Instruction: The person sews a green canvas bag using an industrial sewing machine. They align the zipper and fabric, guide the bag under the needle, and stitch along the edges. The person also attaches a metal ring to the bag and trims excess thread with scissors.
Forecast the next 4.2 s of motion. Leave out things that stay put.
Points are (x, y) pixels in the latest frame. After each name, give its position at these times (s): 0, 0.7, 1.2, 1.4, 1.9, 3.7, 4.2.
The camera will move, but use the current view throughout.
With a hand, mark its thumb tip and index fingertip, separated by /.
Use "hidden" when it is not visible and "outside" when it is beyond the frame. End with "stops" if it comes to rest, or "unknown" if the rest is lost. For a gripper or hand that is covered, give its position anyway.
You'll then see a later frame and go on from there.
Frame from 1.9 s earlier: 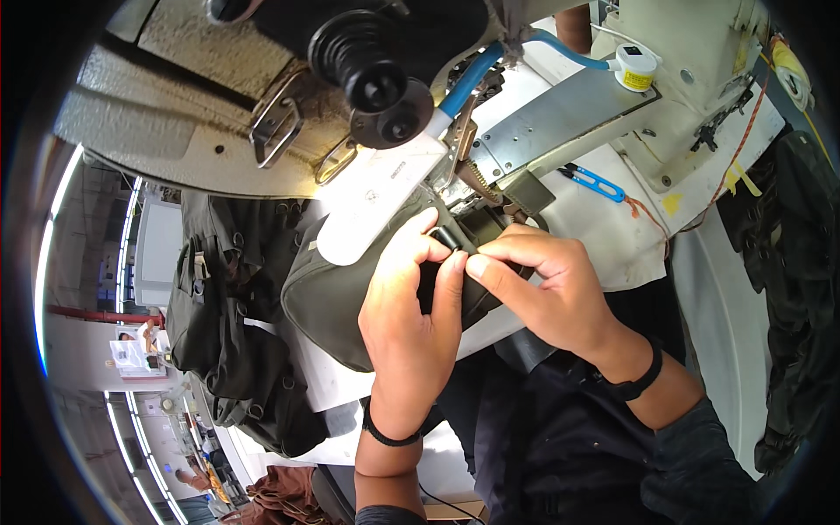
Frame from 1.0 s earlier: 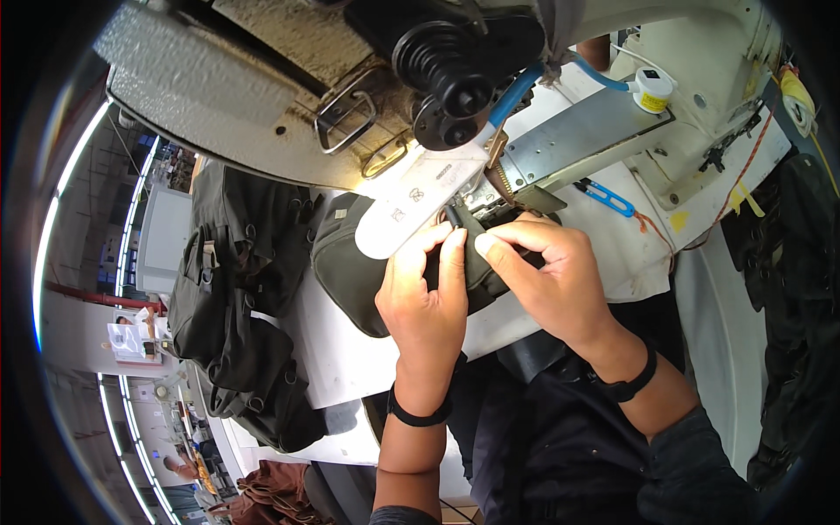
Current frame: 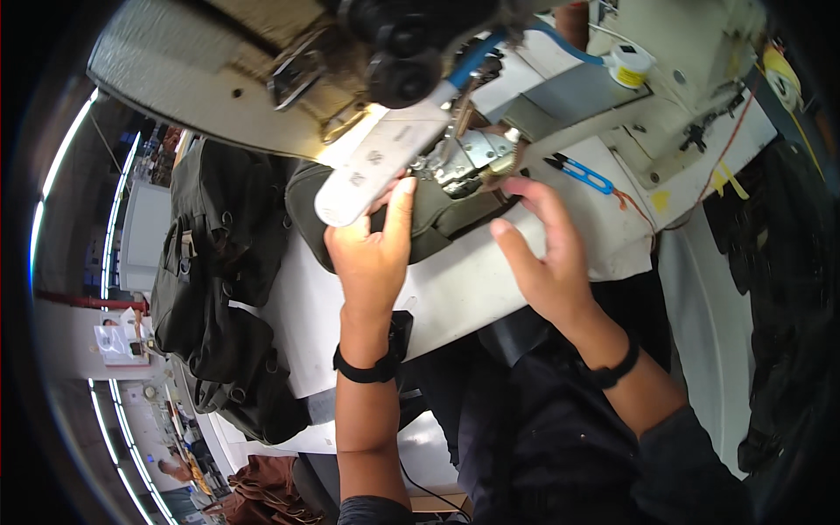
green canvas zippered bag: (387, 217) (376, 220) (367, 219) (363, 209) (357, 206) stops
left hand: (401, 189)/(391, 173) (440, 256)/(439, 214) (434, 252)/(430, 201) (431, 250)/(428, 195) (453, 191)/(422, 184) (430, 233)/(438, 196) (434, 233)/(439, 190)
right hand: (497, 228)/(507, 189) (460, 226)/(454, 224) (464, 198)/(451, 208) (465, 187)/(456, 207) (468, 183)/(482, 218) (463, 166)/(498, 206) (476, 155)/(487, 156)

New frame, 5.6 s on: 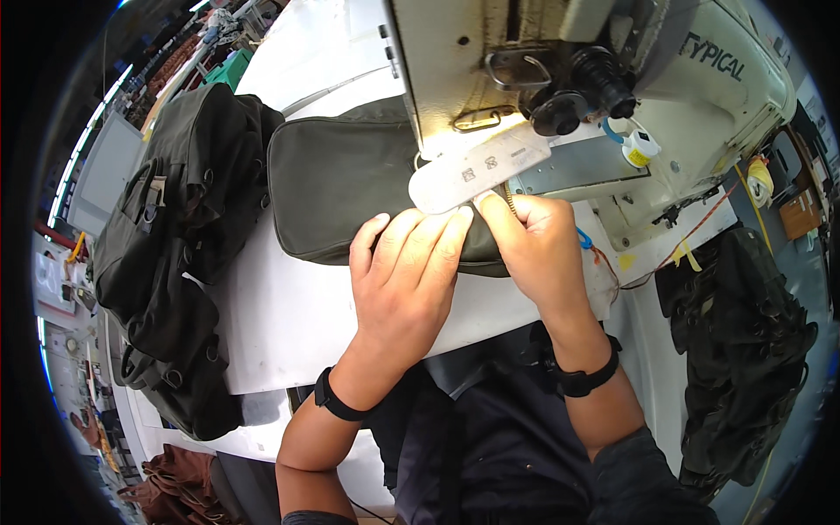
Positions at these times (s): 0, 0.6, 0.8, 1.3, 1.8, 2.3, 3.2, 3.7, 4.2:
blue thread snips: (580, 235) (580, 235) (580, 235) (580, 235) (580, 235) (575, 227) (567, 216) (554, 247) (506, 225)
right hand: (483, 195)/(498, 239) (486, 192)/(507, 239) (484, 194)/(507, 242) (479, 190)/(502, 239) (482, 190)/(505, 241) (487, 187)/(501, 237) (580, 231)/(577, 211) (546, 260)/(557, 257) (496, 234)/(523, 235)

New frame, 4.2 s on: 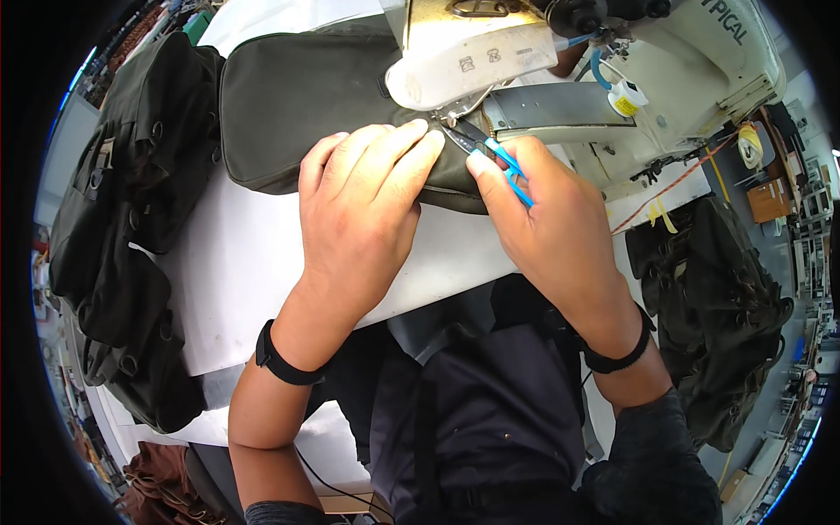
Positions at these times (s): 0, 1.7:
blue thread snips: (491, 156) (576, 214)
right hand: (476, 170)/(505, 174) (467, 155)/(466, 183)

